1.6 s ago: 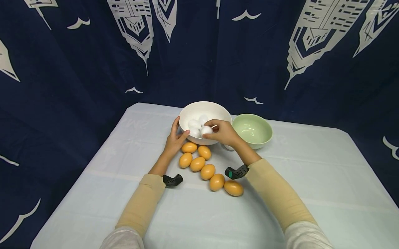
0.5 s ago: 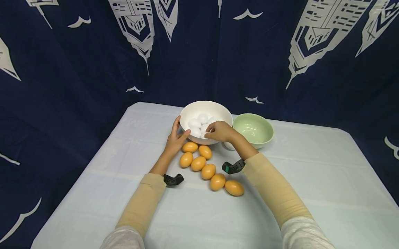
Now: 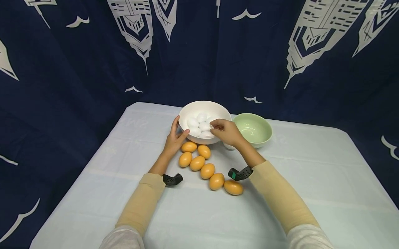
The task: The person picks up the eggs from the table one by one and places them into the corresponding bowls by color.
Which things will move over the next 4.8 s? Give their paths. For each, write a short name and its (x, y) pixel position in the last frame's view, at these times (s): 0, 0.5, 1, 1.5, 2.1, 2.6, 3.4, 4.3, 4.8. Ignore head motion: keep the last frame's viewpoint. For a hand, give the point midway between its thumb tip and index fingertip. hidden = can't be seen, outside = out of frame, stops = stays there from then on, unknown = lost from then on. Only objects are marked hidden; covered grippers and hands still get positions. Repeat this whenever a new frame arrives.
right hand: (215, 127) (229, 127) (235, 134) (234, 141) (230, 143) (232, 144) (229, 144) (231, 145) (234, 142)

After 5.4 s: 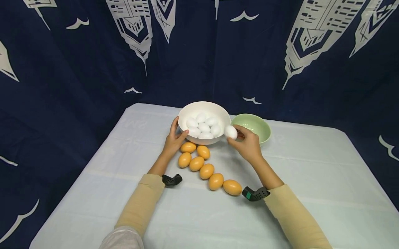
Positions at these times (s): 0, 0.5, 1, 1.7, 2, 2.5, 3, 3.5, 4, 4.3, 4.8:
white egg: (231, 132) (226, 126) (220, 121) (211, 128) (206, 132) (203, 127) stops
right hand: (234, 132) (230, 125) (225, 120) (214, 127) (210, 132) (209, 133) (217, 128) (228, 127) (240, 128) (247, 129) (262, 131)

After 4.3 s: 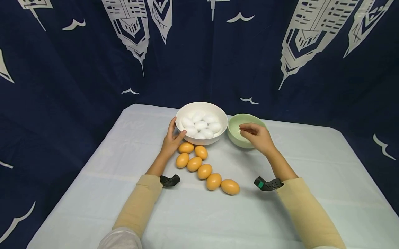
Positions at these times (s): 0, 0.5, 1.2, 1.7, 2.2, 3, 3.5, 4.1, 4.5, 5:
left hand: (185, 124) (185, 123) (185, 123) (185, 124) (185, 124) (184, 134) (191, 145) (192, 145) (190, 145) (185, 143)
right hand: (245, 129) (258, 131) (272, 132) (269, 134) stops

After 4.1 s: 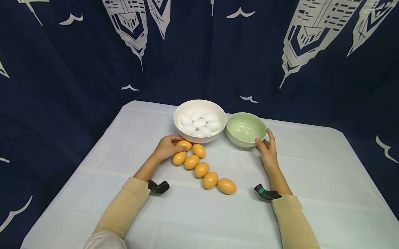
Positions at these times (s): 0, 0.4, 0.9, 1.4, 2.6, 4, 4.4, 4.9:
brown egg: (184, 146) (182, 145) (178, 143) (174, 143) (199, 126) (238, 120) (250, 122) (254, 126)
left hand: (190, 143) (188, 143) (183, 141) (180, 140) (204, 125) (242, 119) (253, 121) (258, 125)

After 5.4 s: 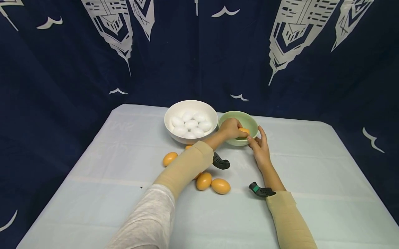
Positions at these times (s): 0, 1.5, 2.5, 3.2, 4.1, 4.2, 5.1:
left hand: (248, 134) (242, 123) (210, 125) (190, 134) (175, 152) (175, 153) (178, 158)

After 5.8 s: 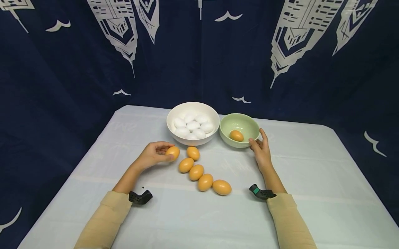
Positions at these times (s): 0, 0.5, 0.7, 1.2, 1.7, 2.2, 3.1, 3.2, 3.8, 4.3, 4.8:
brown egg: (173, 154) (180, 146) (182, 145) (191, 142) (202, 137) (219, 135) (239, 131) (239, 132) (240, 135) stops
left hand: (179, 151) (186, 144) (188, 144) (196, 139) (208, 135) (226, 134) (247, 131) (247, 132) (247, 135) (245, 138) (244, 139)

